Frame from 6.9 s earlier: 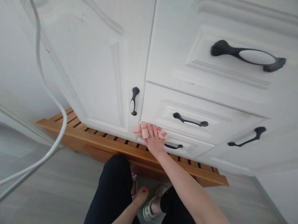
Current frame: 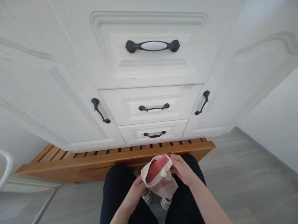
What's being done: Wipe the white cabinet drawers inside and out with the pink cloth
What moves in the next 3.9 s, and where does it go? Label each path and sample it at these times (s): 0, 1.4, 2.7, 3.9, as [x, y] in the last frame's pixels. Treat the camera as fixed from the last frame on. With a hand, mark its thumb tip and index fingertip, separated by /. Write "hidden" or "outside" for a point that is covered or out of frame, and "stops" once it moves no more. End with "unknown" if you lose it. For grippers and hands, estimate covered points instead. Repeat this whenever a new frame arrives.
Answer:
pink cloth: [159, 176] [159, 186] [160, 189] [166, 177]
left hand: [153, 181]/[153, 176] [148, 191]/[151, 187] [155, 186]/[156, 178] [161, 187]/[162, 173]
right hand: [166, 156]/[162, 161] [169, 186]/[171, 186] [181, 175]/[169, 178] [167, 174]/[162, 172]

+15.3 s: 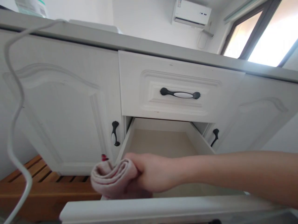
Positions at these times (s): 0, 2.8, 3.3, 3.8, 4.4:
pink cloth: [116, 179] [178, 125] [129, 126] [179, 131] [177, 134]
right hand: [133, 196]/[122, 182] [177, 132]/[169, 124] [123, 130]/[116, 124] [178, 135]/[168, 131] [178, 137]/[169, 131]

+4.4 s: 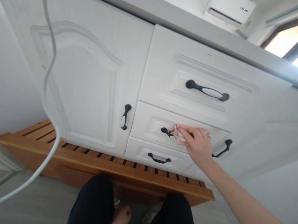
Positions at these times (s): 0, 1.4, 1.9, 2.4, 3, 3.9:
pink cloth: [187, 134] [152, 142] [200, 149] [195, 154] [189, 164] [179, 212]
white drawer with black handle: [159, 157] [159, 157] [159, 157] [159, 157] [159, 158] [158, 191]
left hand: [127, 217]/[130, 217] [129, 216]/[129, 216] [126, 216]/[128, 217] [132, 220]/[139, 205] [157, 172]/[163, 161] [164, 213]/[168, 201]
right hand: [187, 137]/[179, 129] [154, 144]/[147, 140] [202, 148]/[192, 143] [194, 155]/[192, 148] [190, 169]/[190, 156] [183, 215]/[175, 195]

